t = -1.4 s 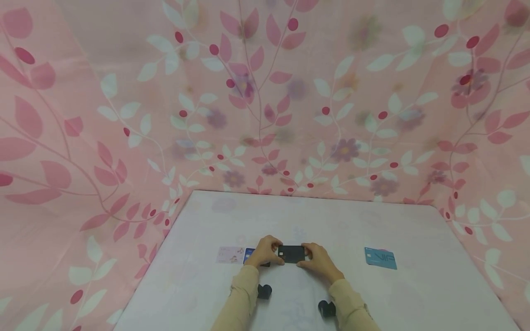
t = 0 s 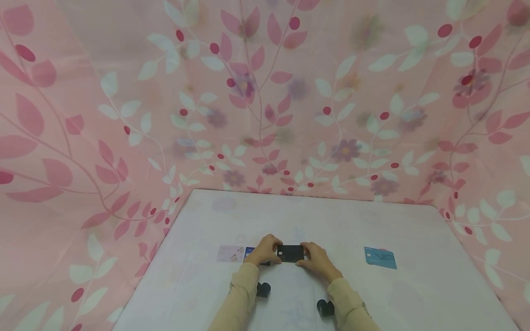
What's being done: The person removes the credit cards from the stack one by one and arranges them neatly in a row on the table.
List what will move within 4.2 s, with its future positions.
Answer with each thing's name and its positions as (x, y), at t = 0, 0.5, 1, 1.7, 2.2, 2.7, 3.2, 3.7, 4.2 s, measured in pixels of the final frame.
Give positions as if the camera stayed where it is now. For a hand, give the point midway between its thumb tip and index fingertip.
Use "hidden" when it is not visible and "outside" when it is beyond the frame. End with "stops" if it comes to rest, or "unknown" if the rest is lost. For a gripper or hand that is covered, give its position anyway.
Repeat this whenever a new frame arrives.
left hand: (280, 255) (276, 258) (275, 259) (273, 260) stops

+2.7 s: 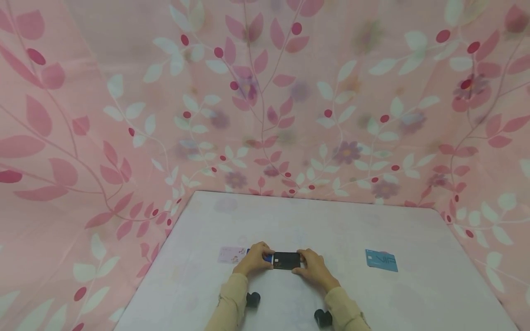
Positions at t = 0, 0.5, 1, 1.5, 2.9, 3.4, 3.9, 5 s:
left hand: (271, 262) (271, 261) (272, 262) (272, 262) (272, 262) (278, 257) (291, 256) (327, 258)
right hand: (293, 264) (293, 263) (293, 263) (294, 263) (297, 259) (303, 259) (309, 259) (336, 260)

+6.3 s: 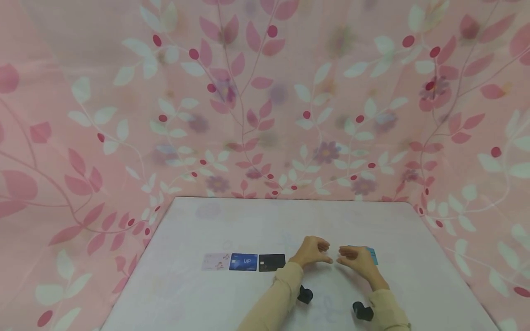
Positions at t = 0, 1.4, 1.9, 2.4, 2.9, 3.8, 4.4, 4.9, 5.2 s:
light blue VIP card: (372, 255) (372, 255) (362, 252) (363, 252) (363, 252) (365, 248) (359, 258) (355, 257) (353, 255)
left hand: (330, 255) (345, 258) (347, 259) (347, 259) (350, 263) (354, 267) (348, 257) (346, 259) (344, 258)
right hand: (338, 255) (370, 249) (370, 255) (368, 256) (369, 257) (370, 253) (360, 259) stops

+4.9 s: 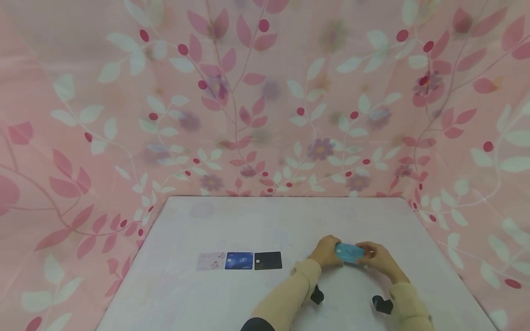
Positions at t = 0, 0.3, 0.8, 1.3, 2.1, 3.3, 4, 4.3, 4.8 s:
light blue VIP card: (350, 254) (348, 252) (340, 251) (331, 251) (321, 252) (312, 252) (311, 252) (308, 251) (311, 255)
left hand: (341, 255) (339, 254) (331, 253) (322, 254) (313, 254) (304, 255) (302, 253) (300, 253) (303, 258)
right hand: (355, 256) (356, 258) (350, 256) (341, 255) (330, 255) (321, 256) (319, 256) (317, 255) (320, 260)

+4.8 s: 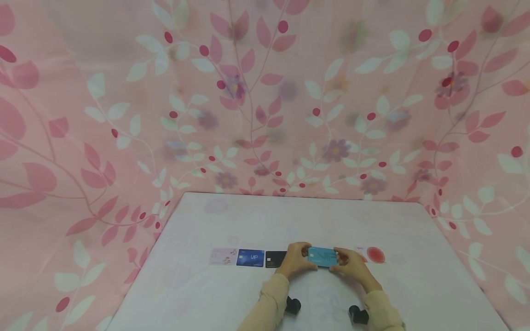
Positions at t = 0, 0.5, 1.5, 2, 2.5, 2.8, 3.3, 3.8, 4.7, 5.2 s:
light blue VIP card: (322, 257) (323, 258) (315, 255) (312, 253) (311, 254) (312, 255) (311, 256) (311, 258) stops
left hand: (314, 259) (315, 260) (307, 257) (304, 256) (303, 256) (303, 257) (303, 258) (301, 260) stops
right hand: (332, 261) (333, 263) (325, 259) (322, 258) (321, 257) (321, 258) (321, 259) (321, 260) stops

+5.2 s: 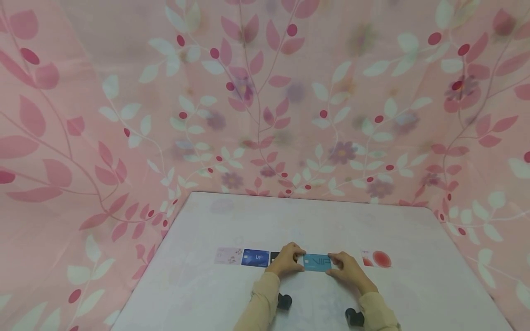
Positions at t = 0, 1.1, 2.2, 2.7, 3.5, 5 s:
left hand: (304, 264) (301, 262) (297, 265) (298, 264) (300, 264) (330, 253)
right hand: (327, 267) (325, 268) (321, 268) (323, 268) (326, 268) (378, 257)

